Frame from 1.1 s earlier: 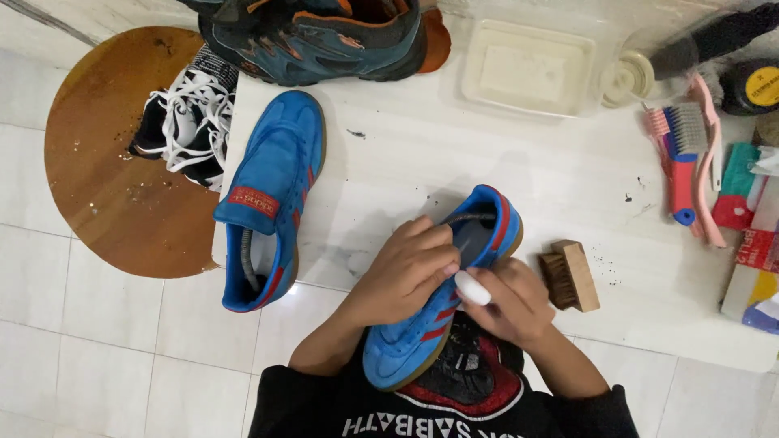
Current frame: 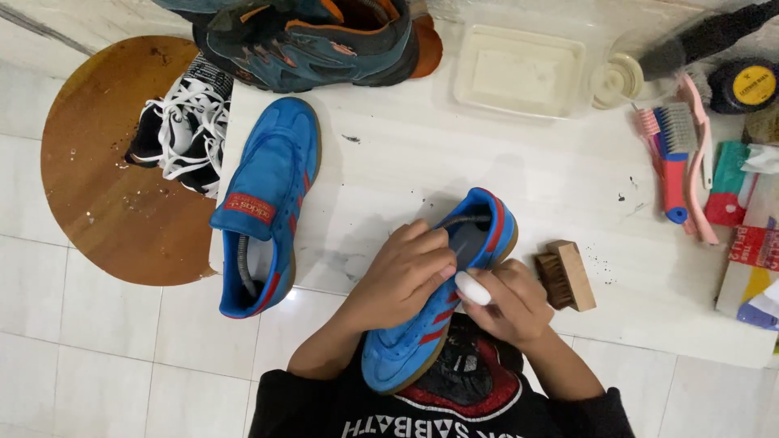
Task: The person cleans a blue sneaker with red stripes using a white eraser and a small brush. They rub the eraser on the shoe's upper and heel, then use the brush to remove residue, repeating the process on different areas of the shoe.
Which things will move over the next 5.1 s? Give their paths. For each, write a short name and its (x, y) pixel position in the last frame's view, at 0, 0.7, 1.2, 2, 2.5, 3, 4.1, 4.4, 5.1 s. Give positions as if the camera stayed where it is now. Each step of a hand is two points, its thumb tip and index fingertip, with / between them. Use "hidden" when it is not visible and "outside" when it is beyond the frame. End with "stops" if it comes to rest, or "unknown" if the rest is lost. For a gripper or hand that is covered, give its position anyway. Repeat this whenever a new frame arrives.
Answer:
white eraser: (472, 288) (446, 320) (457, 303) (466, 296) (453, 307) (440, 324) (431, 336) (428, 343) (440, 337)
right hand: (460, 296)/(469, 272) (437, 325)/(443, 303) (450, 310)/(449, 287) (454, 294)/(465, 280) (442, 309)/(453, 292) (429, 329)/(436, 307) (426, 348)/(427, 323) (418, 352)/(423, 328) (430, 343)/(437, 326)

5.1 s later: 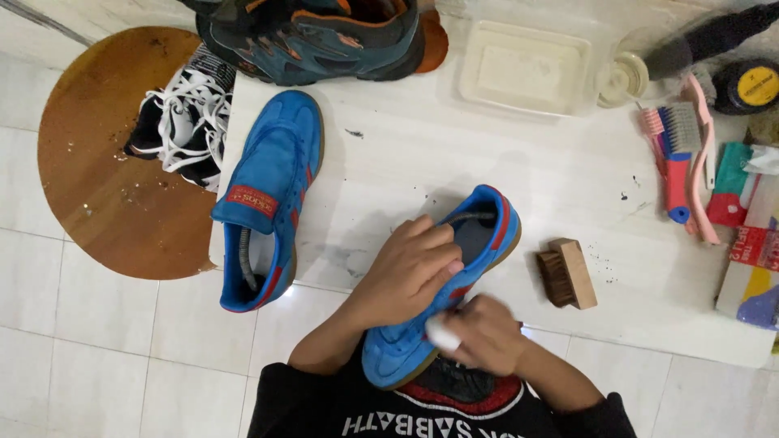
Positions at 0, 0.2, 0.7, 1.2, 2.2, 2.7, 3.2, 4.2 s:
blue sneaker with red stripes: (439, 287) (441, 287) (439, 285) (440, 286) (442, 274) (440, 276) (444, 279) (460, 275)
white eraser: (443, 333) (433, 348) (441, 325) (432, 341) (428, 346) (442, 323) (420, 350) (439, 344)
left hand: (462, 264)/(444, 274) (462, 264)/(451, 274) (459, 259)/(441, 274) (463, 265)/(448, 276) (469, 250)/(443, 261) (466, 250)/(438, 264) (472, 252)/(443, 265) (486, 242)/(458, 257)
right hand: (433, 339)/(440, 322) (428, 345)/(431, 329) (430, 332)/(440, 309) (424, 350)/(427, 327) (425, 362)/(423, 335) (435, 323)/(443, 305) (410, 352)/(414, 338) (438, 355)/(435, 327)

